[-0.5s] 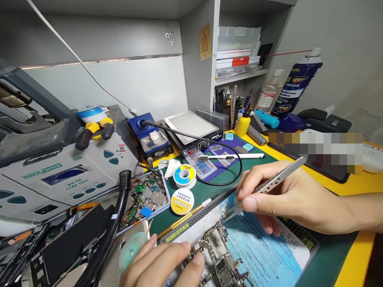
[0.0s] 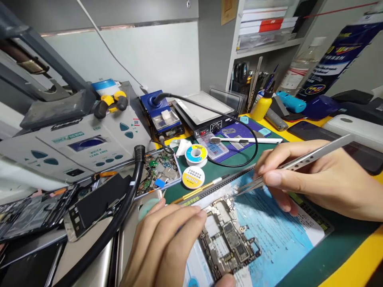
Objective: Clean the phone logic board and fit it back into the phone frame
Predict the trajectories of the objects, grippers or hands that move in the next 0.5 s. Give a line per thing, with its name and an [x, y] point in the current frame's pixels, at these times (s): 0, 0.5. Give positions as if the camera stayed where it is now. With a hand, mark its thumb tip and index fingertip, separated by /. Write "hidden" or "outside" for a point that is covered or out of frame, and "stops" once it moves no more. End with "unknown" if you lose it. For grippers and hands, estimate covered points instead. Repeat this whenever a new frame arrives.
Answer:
metal tweezers with holes: [294, 164] [295, 184]
right hand: [261, 185]/[262, 182] [264, 218]/[276, 211]

